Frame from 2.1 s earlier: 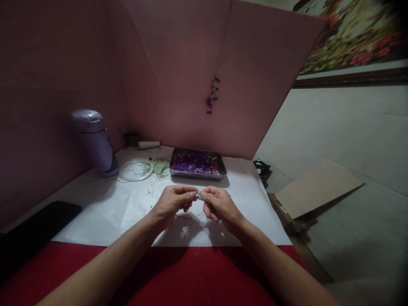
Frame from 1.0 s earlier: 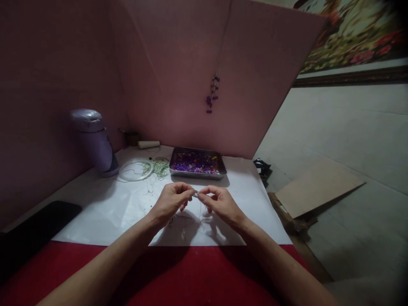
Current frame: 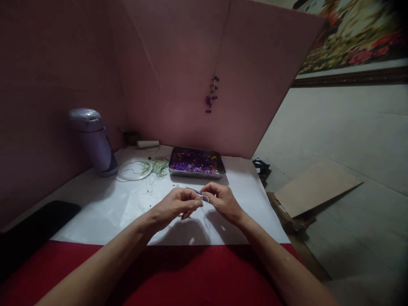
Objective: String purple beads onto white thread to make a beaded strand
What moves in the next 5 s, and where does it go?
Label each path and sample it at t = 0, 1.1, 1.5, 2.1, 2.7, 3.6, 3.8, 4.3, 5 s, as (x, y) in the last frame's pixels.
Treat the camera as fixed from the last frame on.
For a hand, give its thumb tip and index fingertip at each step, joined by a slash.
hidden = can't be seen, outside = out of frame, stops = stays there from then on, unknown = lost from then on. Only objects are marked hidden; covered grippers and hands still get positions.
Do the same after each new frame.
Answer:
white thread with small beads: (203, 201) (188, 196) (190, 201) (190, 203) (187, 206) (198, 208) (198, 210) (202, 214) (191, 198)
left hand: (202, 202)/(200, 207) (190, 186)/(188, 189) (190, 190)/(188, 195) (188, 197)/(187, 200) (191, 196)/(189, 201) (195, 201)/(194, 203) (197, 207)/(195, 210) (202, 210)/(200, 214) (194, 189)/(192, 194)
right hand: (204, 193)/(200, 195) (191, 204)/(193, 212) (206, 187)/(198, 194) (201, 190)/(200, 194) (191, 205)/(190, 207) (208, 182)/(208, 188) (219, 175)/(216, 179) (217, 176)/(214, 178) (190, 204)/(195, 211)

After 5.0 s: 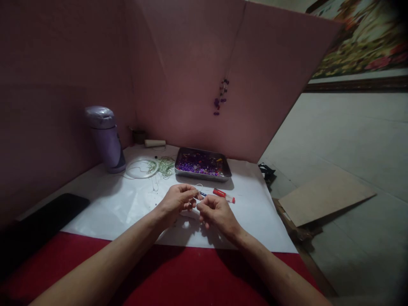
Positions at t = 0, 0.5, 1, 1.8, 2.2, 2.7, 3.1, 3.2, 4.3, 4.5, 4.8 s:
white thread with small beads: (198, 199) (195, 213) (202, 201) stops
left hand: (201, 190)/(198, 194) (200, 190)/(197, 192) (205, 201)/(202, 205) (204, 197)/(200, 203) (205, 193)/(204, 202) (205, 196)/(202, 204) (203, 197)/(200, 203) (203, 197)/(200, 203) (206, 196)/(203, 205) (207, 198)/(202, 206) (204, 195)/(200, 200)
right hand: (196, 205)/(201, 212) (195, 230)/(202, 234) (207, 193)/(209, 202) (201, 195)/(205, 197) (204, 193)/(205, 198) (204, 196)/(204, 201) (202, 197)/(200, 199) (202, 197)/(203, 200) (205, 197)/(207, 201) stops

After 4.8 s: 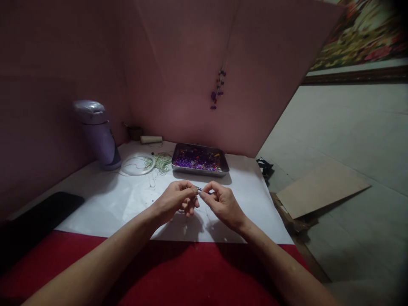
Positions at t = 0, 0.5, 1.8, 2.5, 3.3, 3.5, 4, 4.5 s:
left hand: (200, 191)/(197, 195) (200, 189)/(196, 194) (200, 186)/(196, 190) (198, 183)/(194, 187) (201, 189)/(202, 194) (203, 193)/(202, 196) (203, 193)/(204, 199) (197, 188)/(195, 191)
right hand: (201, 193)/(204, 198) (200, 197)/(203, 202) (198, 197)/(200, 201) (198, 202)/(200, 206) (209, 181)/(212, 190) (210, 180)/(213, 190) (209, 183)/(211, 191) (200, 195)/(203, 198)

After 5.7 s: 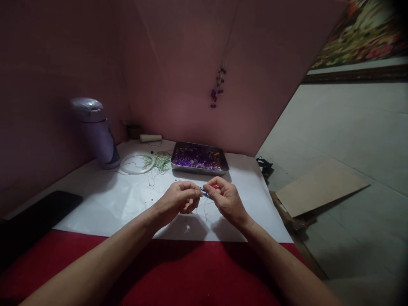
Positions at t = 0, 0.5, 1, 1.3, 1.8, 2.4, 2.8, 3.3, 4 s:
white thread with small beads: (203, 197) (202, 195) (201, 193) (201, 196) (201, 196) (201, 197) (201, 196) (200, 197) (184, 216)
left hand: (202, 192)/(200, 197) (202, 190)/(198, 194) (201, 191)/(198, 196) (200, 190)/(201, 192) (201, 195)/(201, 196) (201, 195)/(198, 198) (200, 194)/(199, 197) (200, 195)/(197, 198) (114, 110)/(69, 92)
right hand: (204, 185)/(209, 193) (214, 182)/(209, 179) (202, 190)/(199, 184) (204, 187)/(204, 191) (203, 188)/(202, 192) (202, 189)/(201, 193) (203, 188)/(203, 193) (202, 191)/(201, 195) (199, 192)/(199, 197)

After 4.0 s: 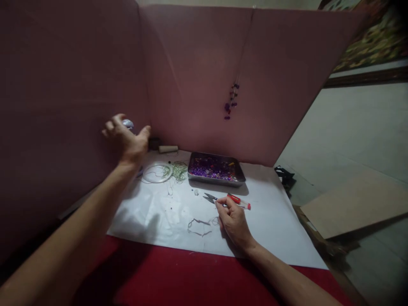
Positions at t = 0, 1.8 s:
purple thermos lid: (126, 127) (158, 188)

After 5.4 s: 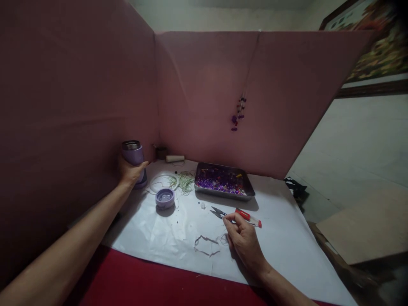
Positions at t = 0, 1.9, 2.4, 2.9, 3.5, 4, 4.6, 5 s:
white thread with small beads: (209, 245) hidden (211, 245) (213, 244) (224, 232) stops

